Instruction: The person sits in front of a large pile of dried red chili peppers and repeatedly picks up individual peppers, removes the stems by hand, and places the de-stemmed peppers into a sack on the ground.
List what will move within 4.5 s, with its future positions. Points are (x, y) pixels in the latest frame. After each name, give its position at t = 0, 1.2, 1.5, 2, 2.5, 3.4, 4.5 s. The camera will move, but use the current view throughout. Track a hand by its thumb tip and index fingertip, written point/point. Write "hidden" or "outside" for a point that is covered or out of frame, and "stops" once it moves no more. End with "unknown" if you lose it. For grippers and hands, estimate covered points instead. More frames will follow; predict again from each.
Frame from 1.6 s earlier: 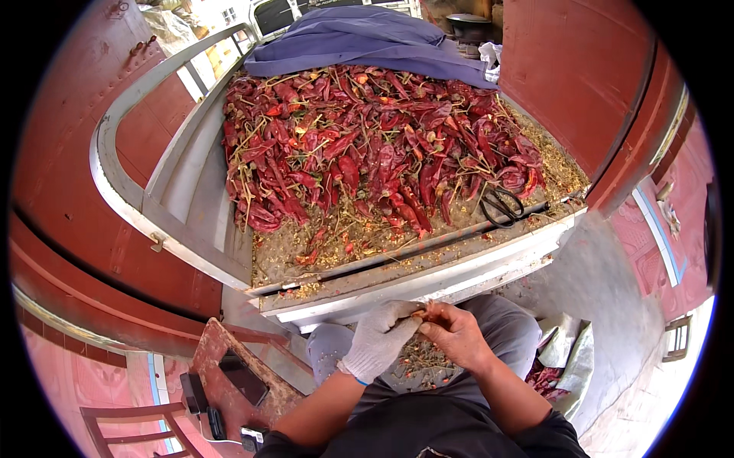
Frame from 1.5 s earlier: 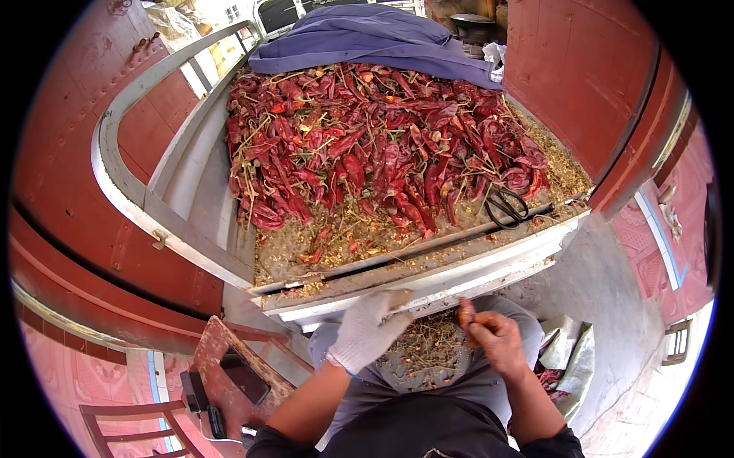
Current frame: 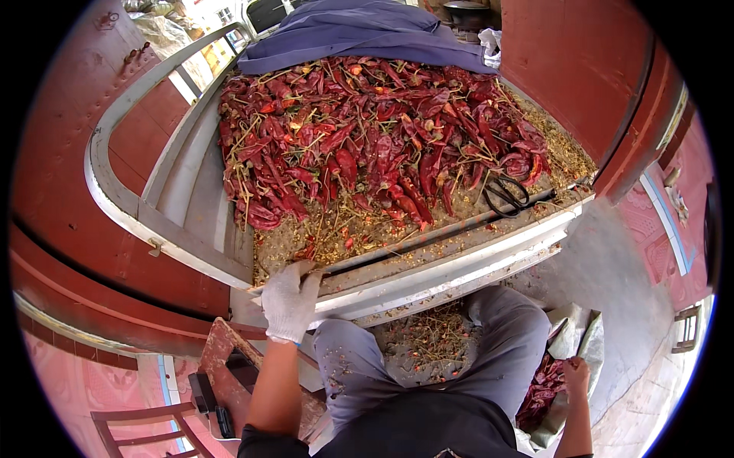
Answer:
small dried red chili: (305, 253) (413, 334) (415, 331) (432, 328) (517, 310) hidden hidden
left hand: (315, 280)/(312, 273) (411, 338)/(413, 332) (410, 335)/(407, 328) (407, 333)/(412, 324) (378, 313)/(376, 300) (310, 215)/(311, 209) (386, 283)/(379, 283)
right hand: (570, 362)/(572, 361) (422, 327)/(422, 323) (422, 336)/(421, 327) (433, 330)/(429, 327) (516, 318)/(512, 315) (522, 323)/(523, 318) (429, 297)/(435, 274)

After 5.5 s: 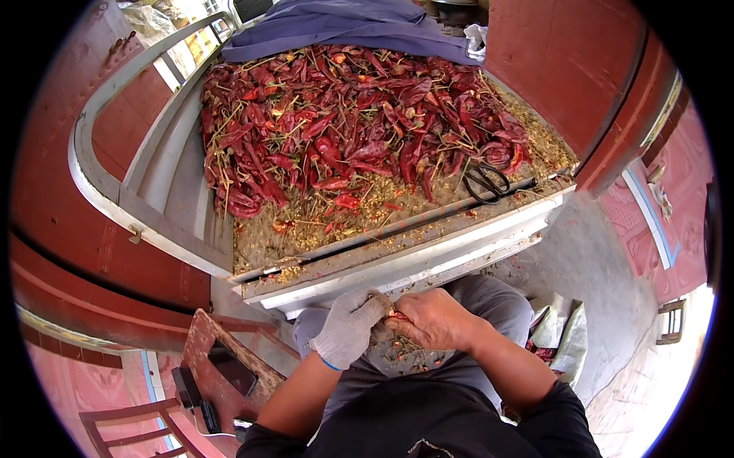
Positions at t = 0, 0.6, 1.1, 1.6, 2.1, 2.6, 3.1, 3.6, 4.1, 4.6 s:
long dried red chili: (397, 315) (435, 321) (427, 311) (429, 336) (427, 342) (424, 349) (415, 361) (425, 355) (418, 358) hidden
short bright red chili: (346, 202) (328, 204) (311, 207) (392, 297) (393, 318) (395, 324) (396, 325) (397, 327) (401, 327) (411, 321)
left hand: (379, 302)/(387, 309) (343, 211)/(350, 200) (296, 226)/(302, 216) (374, 312)/(370, 297) (377, 330)/(370, 322) (378, 329)/(383, 329) (378, 316)/(386, 313) (383, 337)/(392, 322) (368, 317)/(379, 315) (402, 324)/(414, 314)
right hand: (387, 327)/(403, 318) (422, 329)/(421, 322) (410, 316)/(407, 313) (391, 305)/(382, 301) (387, 329)/(385, 330) (388, 329)/(390, 339) (382, 333)/(380, 345) (387, 339)/(385, 346) (391, 337)/(385, 344) (540, 340)/(540, 334)

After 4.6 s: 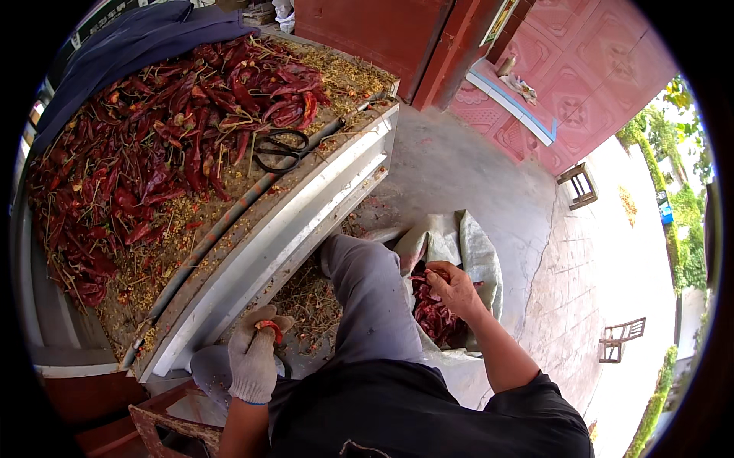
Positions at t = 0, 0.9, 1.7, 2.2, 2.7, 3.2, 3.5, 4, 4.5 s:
black-handled scissors: (276, 149) (292, 174) (306, 331) (308, 343) (343, 273) (289, 151) (300, 146) stops
short bright red chili: (270, 327) (262, 343) (259, 335) (266, 335) (273, 334) (264, 342) (266, 342) (244, 310) (393, 285)
left hand: (268, 332)/(273, 317) (258, 350)/(263, 333) (254, 340)/(262, 337) (260, 345)/(266, 340) (267, 339)/(274, 337) (260, 349)/(266, 346) (264, 350)/(268, 342) (249, 324)/(248, 306) (368, 321)/(354, 276)
right hand: (427, 276)/(427, 269) (328, 187)/(329, 175) (326, 358)/(323, 317) (320, 365)/(326, 330) (351, 293)/(360, 271) (285, 151)/(297, 135) (248, 181)/(259, 171) (285, 286)/(290, 284) (391, 291)/(386, 284)

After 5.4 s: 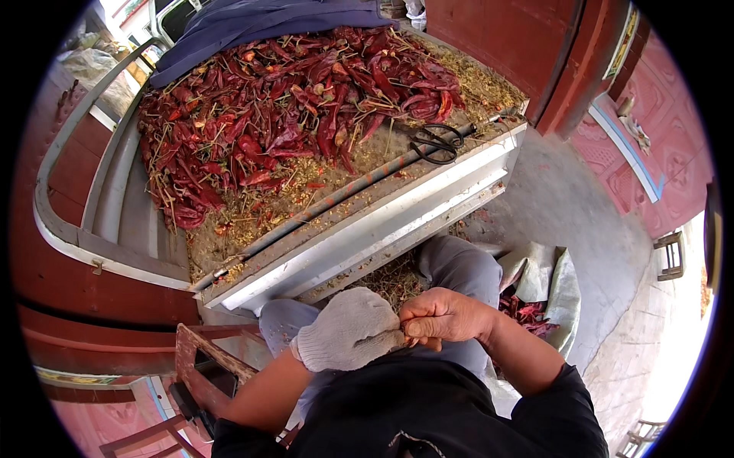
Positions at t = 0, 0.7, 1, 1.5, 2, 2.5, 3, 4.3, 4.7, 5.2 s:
tapered dried red chili: (257, 177) (257, 177) (254, 182) (248, 190) (336, 262) (336, 275) (380, 284) hidden hidden hidden
dried red chili: hidden hidden hidden hidden hidden hidden hidden (318, 277) (348, 283) (369, 280)
left hand: (394, 339)/(386, 334) (335, 279)/(335, 273) (249, 188)/(247, 171) (236, 208)/(233, 201) (330, 275)/(321, 259) (317, 269)/(327, 273) (259, 197)/(260, 186) (305, 287)/(297, 283) (318, 292)/(311, 277) (240, 202)/(238, 193)
right hand: (402, 331)/(402, 341) (411, 316)/(406, 307) (420, 315)/(424, 312) (382, 285)/(373, 280) (333, 275)/(337, 266) (332, 285)/(331, 279) (369, 298)/(369, 295) (316, 287)/(322, 280) (340, 278)/(336, 286) (360, 292)/(362, 289)

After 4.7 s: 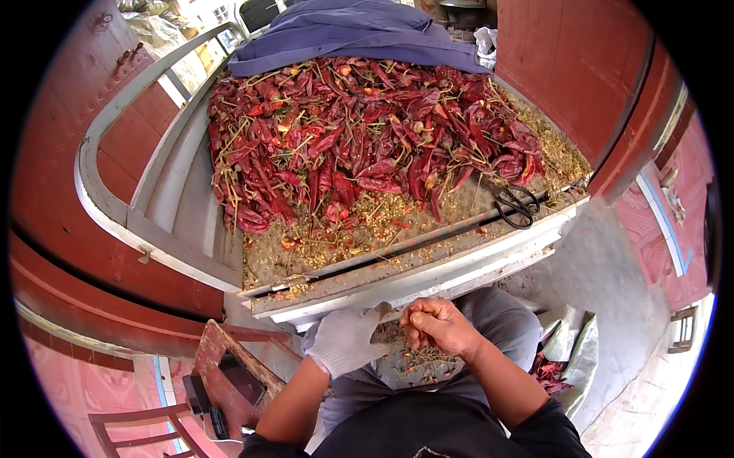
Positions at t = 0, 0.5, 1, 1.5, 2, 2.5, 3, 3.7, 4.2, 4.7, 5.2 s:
slender dried red chili: hidden hidden (342, 278) (381, 312) (547, 312) hidden hidden hidden hidden hidden hidden
small orange-red chili: hidden hidden hidden hidden hidden hidden (285, 228) (307, 260) (393, 278) (464, 347) (441, 345)
dark red chili with pale cap: hidden hidden hidden hidden hidden hidden hidden (320, 223) (432, 347) stops
left hand: (379, 326)/(373, 309) (314, 219)/(313, 208) (320, 278)/(321, 266) (360, 308)/(359, 310) (335, 263)/(332, 247) (316, 222)/(315, 215) (279, 229)/(277, 222) (303, 263)/(302, 249) (394, 283)/(401, 269) (449, 344)/(460, 322) (421, 349)/(420, 346)
right hand: (407, 318)/(400, 324) (419, 332)/(420, 328) (374, 307)/(374, 286) (373, 323)/(375, 315) (541, 314)/(539, 312) (577, 334)/(581, 332) (489, 285)/(493, 263) (320, 231)/(314, 218) (426, 349)/(421, 345) (455, 356)/(458, 351) (434, 359)/(431, 357)

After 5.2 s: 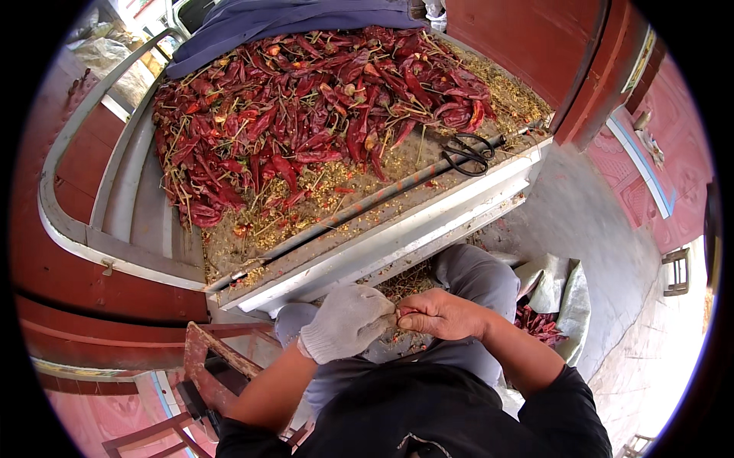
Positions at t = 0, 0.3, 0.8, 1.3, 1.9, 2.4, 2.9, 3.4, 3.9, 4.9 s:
black-handled scissors: (462, 151) (462, 151) (462, 151) (463, 161) (423, 315) (411, 322) (411, 328) (444, 315) (491, 173) (464, 155)
dark red chili with pale cap: (393, 311) (390, 309) (374, 312) (372, 310) (365, 302) (375, 307) (381, 313) (385, 313) (379, 315) (382, 320)
left hand: (384, 318)/(384, 314) (370, 310)/(376, 301) (365, 310)/(374, 289) (372, 318)/(378, 301) (364, 313)/(376, 307) (372, 322)/(382, 315) (379, 325)/(385, 322) (389, 321)/(398, 311) (377, 325)/(390, 313) (383, 327)/(392, 320)
right hand: (398, 327)/(398, 325) (389, 317)/(380, 322) (413, 251)/(415, 246) (479, 175)/(485, 164) (432, 349)/(440, 306) (414, 359)/(428, 309) (413, 360)/(432, 326) (435, 334)/(454, 317) (492, 189)/(510, 189) (394, 298)/(392, 290)

